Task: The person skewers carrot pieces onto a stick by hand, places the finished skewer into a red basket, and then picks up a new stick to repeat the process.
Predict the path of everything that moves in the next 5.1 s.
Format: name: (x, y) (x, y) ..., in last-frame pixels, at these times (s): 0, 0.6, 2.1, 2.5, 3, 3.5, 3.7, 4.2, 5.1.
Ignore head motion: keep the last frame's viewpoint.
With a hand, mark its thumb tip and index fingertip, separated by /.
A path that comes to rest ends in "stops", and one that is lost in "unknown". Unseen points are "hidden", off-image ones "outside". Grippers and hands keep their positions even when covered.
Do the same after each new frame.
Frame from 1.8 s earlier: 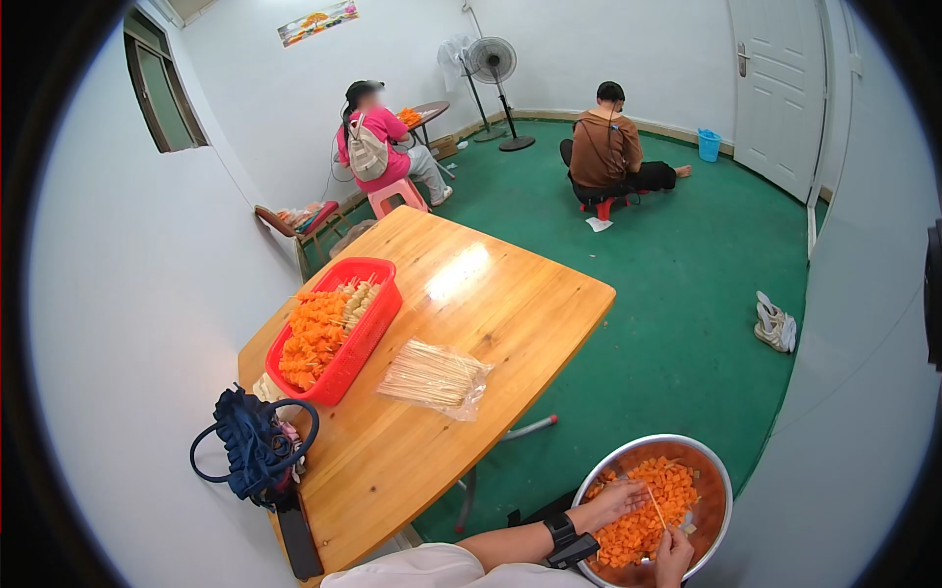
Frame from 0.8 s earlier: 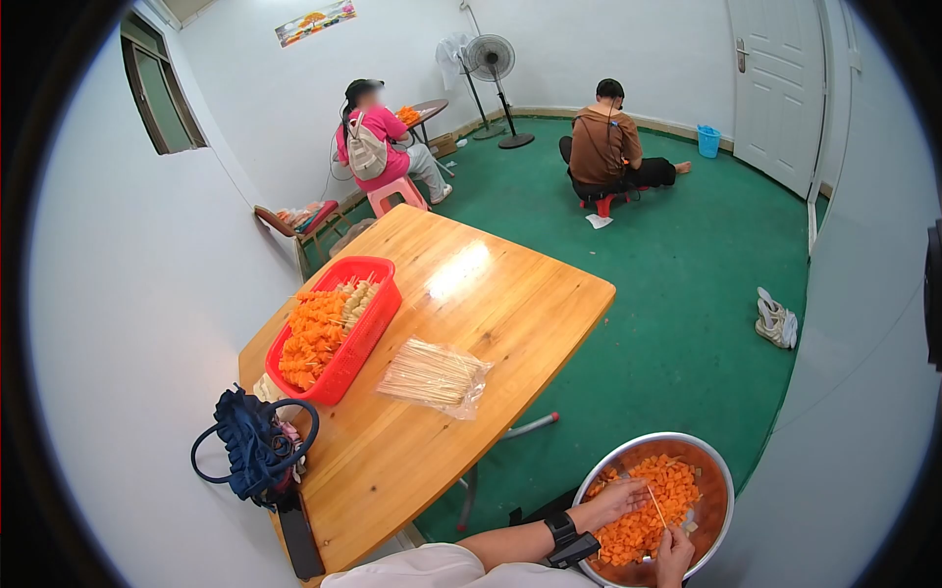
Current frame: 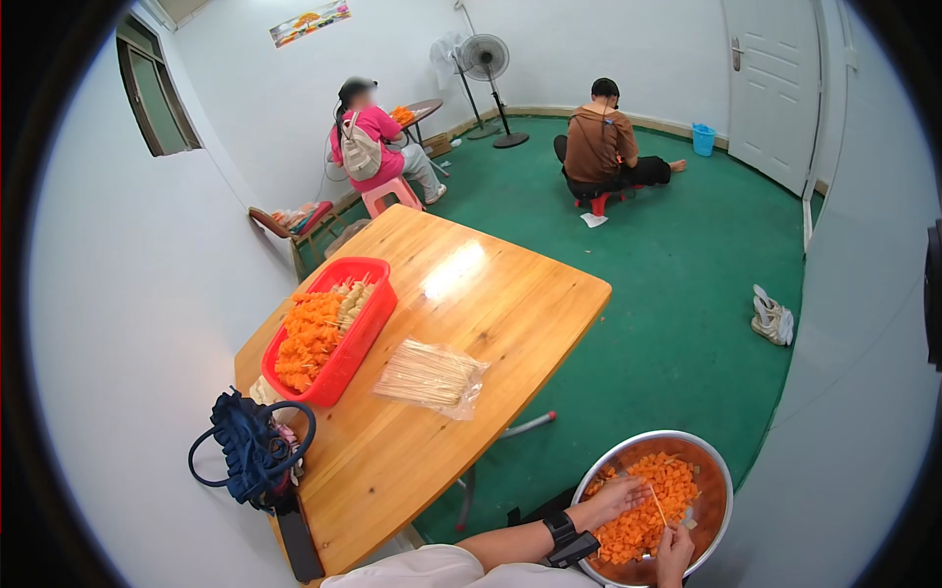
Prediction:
wooden skewer: (659, 507) (662, 505) (655, 510) (654, 511) (652, 512) (652, 501) (654, 495) (656, 493) (688, 494)
small carrot piece: hidden hidden (644, 484) (643, 488) (644, 490) (654, 516) (656, 513) (657, 518) hidden
left hand: (640, 477)/(643, 480) (638, 477)/(643, 480) (643, 481)/(647, 482) (643, 483)/(647, 486) (643, 484)/(646, 488) (651, 509)/(655, 512) (653, 501)/(658, 502) (656, 513)/(661, 515) (637, 503)/(646, 491)
right hand: (669, 529)/(669, 528) (672, 526)/(671, 527) (663, 532)/(661, 531) (662, 532)/(658, 534) (659, 530)/(651, 532) (660, 520)/(651, 523) (663, 520)/(658, 525) (658, 526)/(658, 528) (682, 524)/(677, 528)

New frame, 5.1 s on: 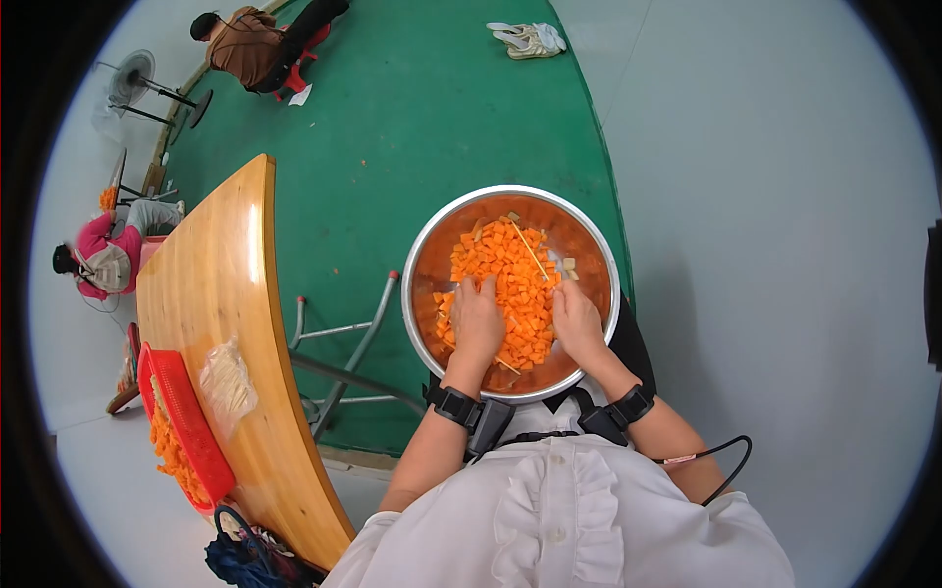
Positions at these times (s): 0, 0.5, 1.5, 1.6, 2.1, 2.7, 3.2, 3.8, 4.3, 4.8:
wooden skewer: (533, 254) (513, 271) (503, 306) (503, 306) (503, 306) (502, 308) (501, 308) (502, 296) (500, 303) (501, 305)
left hand: (492, 304)/(489, 286) (472, 287)/(469, 275) (467, 290)/(463, 275) (467, 290)/(463, 275) (466, 290)/(462, 275) (466, 294)/(465, 278) (466, 298)/(466, 281) (453, 277)/(455, 266) (455, 280)/(463, 277) (458, 281)/(466, 279)
right hand: (557, 289)/(557, 295) (551, 300)/(551, 305) (545, 325)/(548, 329) (544, 325)/(549, 329) (544, 325)/(549, 329) (543, 326)/(548, 331) (542, 328)/(548, 332) (542, 322)/(546, 326) (540, 325)/(547, 330) (538, 322)/(539, 332)

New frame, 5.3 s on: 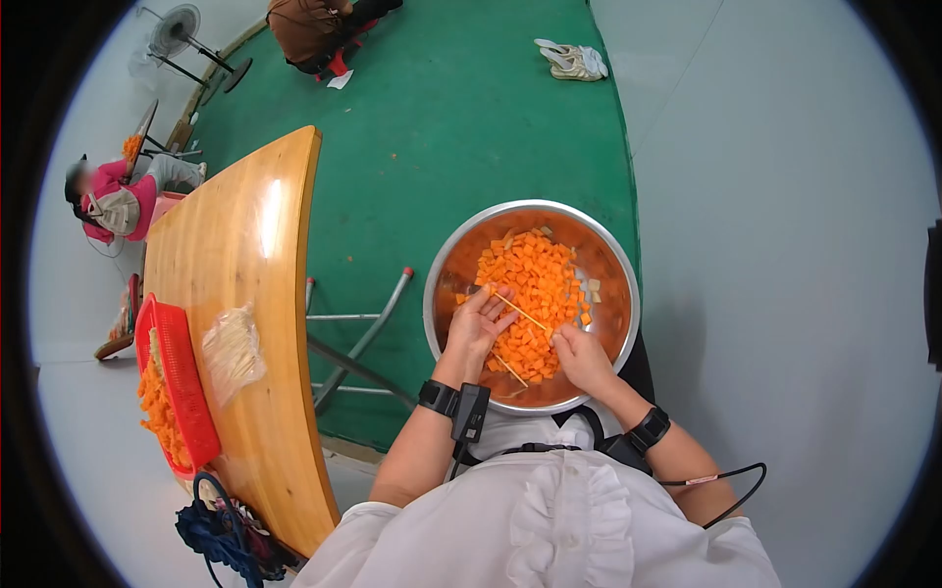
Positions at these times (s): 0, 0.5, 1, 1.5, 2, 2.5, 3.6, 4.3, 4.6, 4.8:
wooden skewer: (525, 315) (513, 292) (516, 286) (556, 275) (529, 304) (526, 308) (527, 309) (528, 314) (532, 299) (545, 287)
small carrot piece: (490, 290) (525, 307) (536, 307) hidden hidden hidden hidden hidden hidden hidden
small carrot piece: hidden hidden hidden hidden (491, 280) (492, 282) (494, 283) (500, 289) (521, 293) hidden
left hand: (487, 286)/(494, 286) (514, 298)/(524, 298) (521, 299)/(530, 291) (520, 318)/(521, 296) (484, 283)/(487, 274) (491, 284)/(492, 278) (490, 286)/(492, 277) (494, 291)/(498, 282) (517, 303)/(521, 291) (497, 289)/(503, 280)
right hand: (554, 337)/(558, 345) (542, 325)/(547, 330) (551, 319)/(554, 320) (575, 316)/(580, 320) (564, 335)/(567, 340) (560, 336)/(565, 342) (560, 338)/(565, 343) (561, 339)/(565, 345) (561, 326)/(566, 332) (571, 321)/(574, 326)

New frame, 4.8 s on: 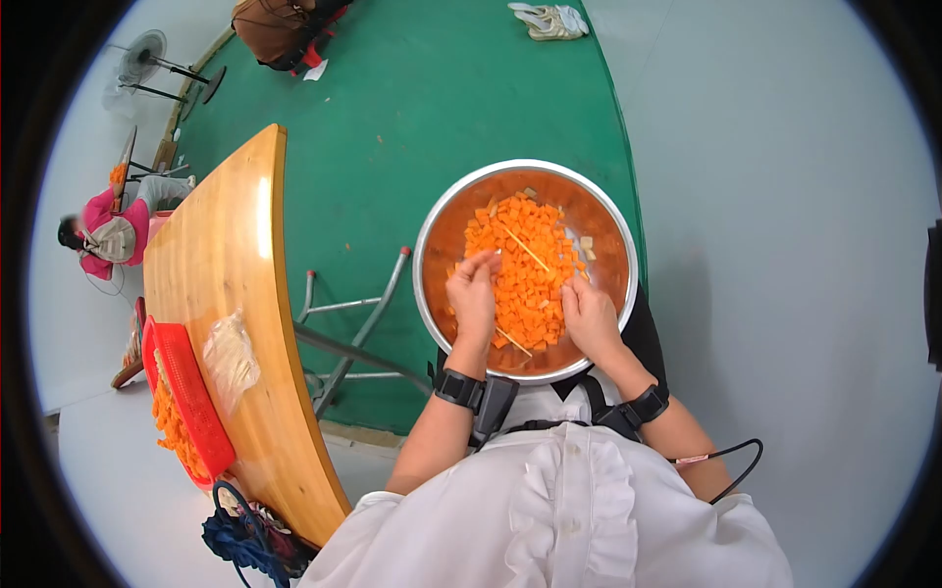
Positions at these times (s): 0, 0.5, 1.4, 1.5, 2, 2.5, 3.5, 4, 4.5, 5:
wooden skewer: (533, 254) (534, 259) (518, 279) (517, 279) (516, 280) (517, 279) (515, 284) (529, 260) stops
left hand: (484, 262)/(490, 251) (505, 277)/(506, 267) (477, 259)/(475, 248) (476, 258)/(474, 248) (476, 258)/(474, 247) (482, 267)/(478, 250) (473, 264)/(471, 253) (494, 284)/(499, 256) (494, 293)/(497, 280) (517, 308)/(521, 304)
right hand: (564, 288)/(568, 293) (568, 293)/(569, 298) (556, 304)/(560, 309) (555, 304)/(560, 309) (555, 305)/(559, 310) (554, 305)/(559, 310) (556, 305)/(559, 310) (566, 294)/(566, 298) stops

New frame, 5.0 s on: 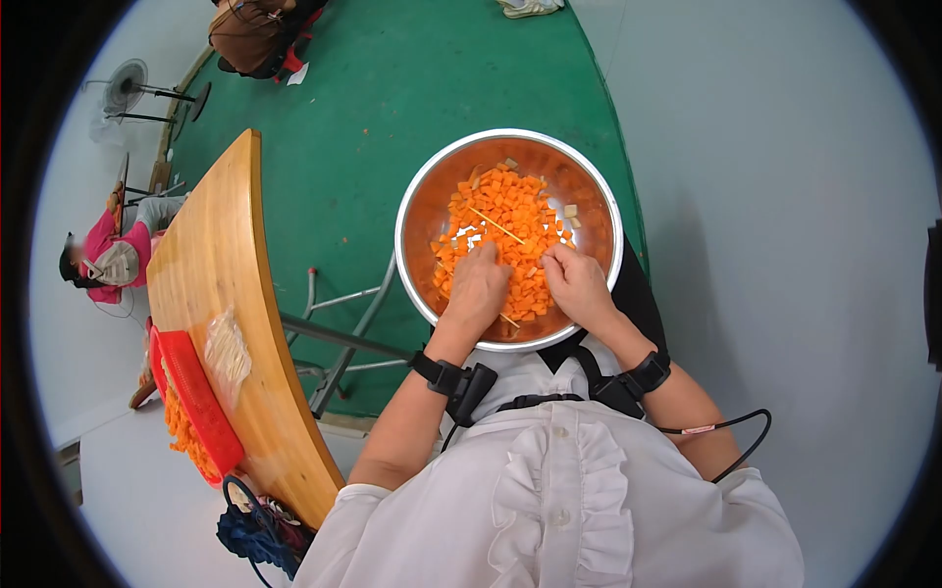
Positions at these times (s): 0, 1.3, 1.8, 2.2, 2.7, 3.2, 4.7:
wooden skewer: (503, 229) (498, 250) (494, 251) (496, 253) (496, 255) (494, 255) (504, 225)
left hand: (502, 279)/(506, 275) (453, 235)/(451, 227) (451, 235)/(449, 228) (451, 238)/(448, 229) (453, 237)/(452, 228) (452, 237)/(452, 227) (489, 242)/(495, 227)
right hand: (547, 258)/(550, 263) (539, 269)/(544, 274) (536, 272)/(542, 277) (535, 273)/(541, 278) (529, 276)/(536, 278) (529, 277)/(534, 280) (539, 251)/(542, 262)

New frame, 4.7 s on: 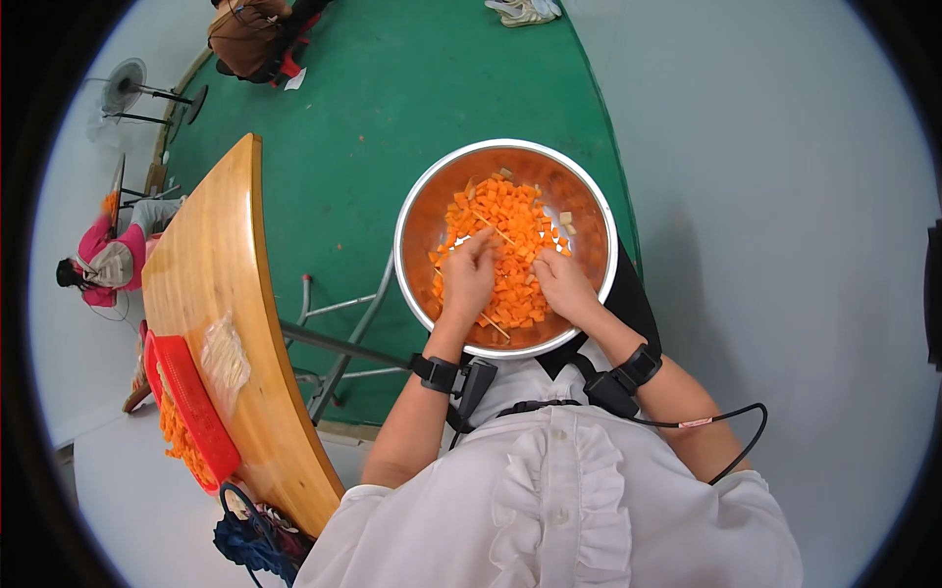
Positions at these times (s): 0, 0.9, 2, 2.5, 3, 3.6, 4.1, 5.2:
wooden skewer: (502, 234) (503, 236) (491, 260) (496, 264) (496, 267) (500, 256) (496, 231) (492, 255)
small carrot piece: hidden hidden (450, 237) (456, 241) (464, 250) (481, 245) (507, 240) hidden
left hand: (487, 251)/(493, 236) (513, 289)/(513, 278) (448, 244)/(444, 233) (453, 248)/(452, 235) (459, 257)/(458, 243) (475, 257)/(475, 238) (494, 255)/(499, 234) (447, 244)/(451, 235)
right hand: (536, 260)/(540, 271) (541, 268)/(543, 275) (527, 280)/(535, 286) (528, 283)/(533, 293) (532, 283)/(532, 291) (526, 272)/(535, 278) (531, 260)/(537, 265) (531, 273)/(538, 280)

